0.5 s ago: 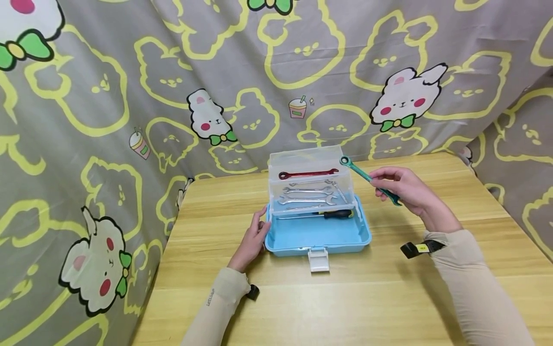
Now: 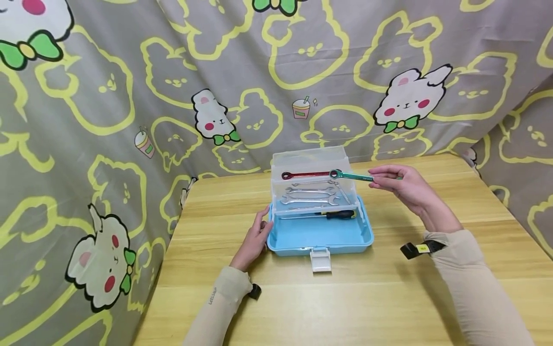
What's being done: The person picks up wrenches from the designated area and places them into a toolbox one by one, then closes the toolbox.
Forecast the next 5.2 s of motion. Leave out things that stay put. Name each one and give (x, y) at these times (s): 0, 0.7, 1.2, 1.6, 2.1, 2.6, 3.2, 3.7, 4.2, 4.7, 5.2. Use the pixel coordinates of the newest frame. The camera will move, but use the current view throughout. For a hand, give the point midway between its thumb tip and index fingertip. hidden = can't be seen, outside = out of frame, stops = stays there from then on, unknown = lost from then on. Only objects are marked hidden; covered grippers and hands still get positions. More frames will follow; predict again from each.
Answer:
green ratchet wrench: (365, 178) (360, 174) (350, 165) (343, 155) (337, 159) (331, 149) (324, 150) (315, 156) (312, 157) (313, 157) (308, 158)
right hand: (372, 176) (371, 168) (361, 162) (356, 153) (350, 151) (343, 143) (334, 144) (328, 148) (329, 152) stops

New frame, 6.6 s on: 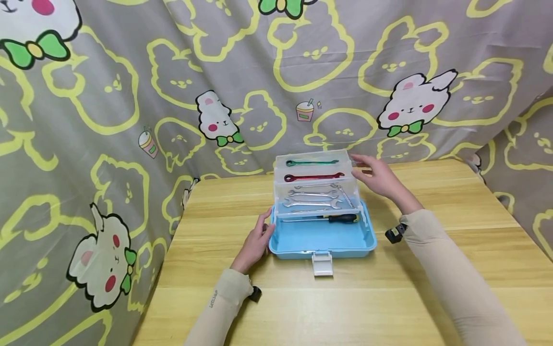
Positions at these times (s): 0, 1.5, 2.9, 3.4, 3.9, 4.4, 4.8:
right hand: (353, 164) (358, 199) (359, 200) (362, 204) (363, 205) stops

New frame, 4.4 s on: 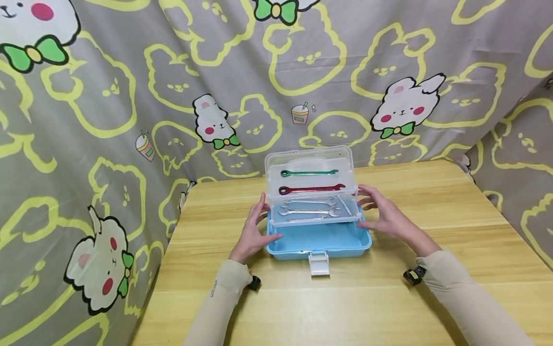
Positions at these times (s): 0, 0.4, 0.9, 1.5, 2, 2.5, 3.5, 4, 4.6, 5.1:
blue toolbox with clear lid: (315, 210) (315, 210) (315, 211) (315, 211) (316, 211) (316, 214) (318, 226) (318, 226) (318, 226) (318, 221)
left hand: (272, 216) (273, 215) (276, 219) (270, 212) (271, 216) (258, 213) (268, 217) (268, 217) (271, 227) (275, 220)
right hand: (359, 207) (360, 205) (360, 207) (362, 206) (368, 198) (375, 188) (360, 202) (360, 204) (362, 208) (360, 199)

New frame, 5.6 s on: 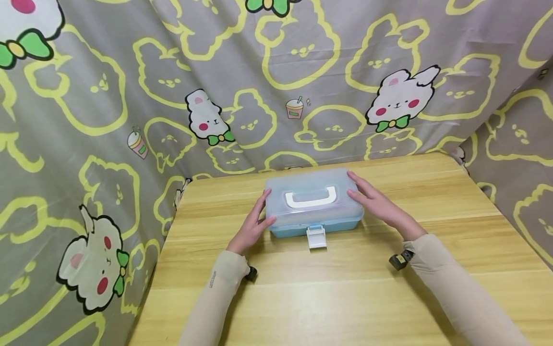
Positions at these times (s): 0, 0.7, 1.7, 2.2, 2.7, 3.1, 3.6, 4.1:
blue toolbox with clear lid: (314, 203) (312, 191) stops
left hand: (272, 203) (273, 189) stops

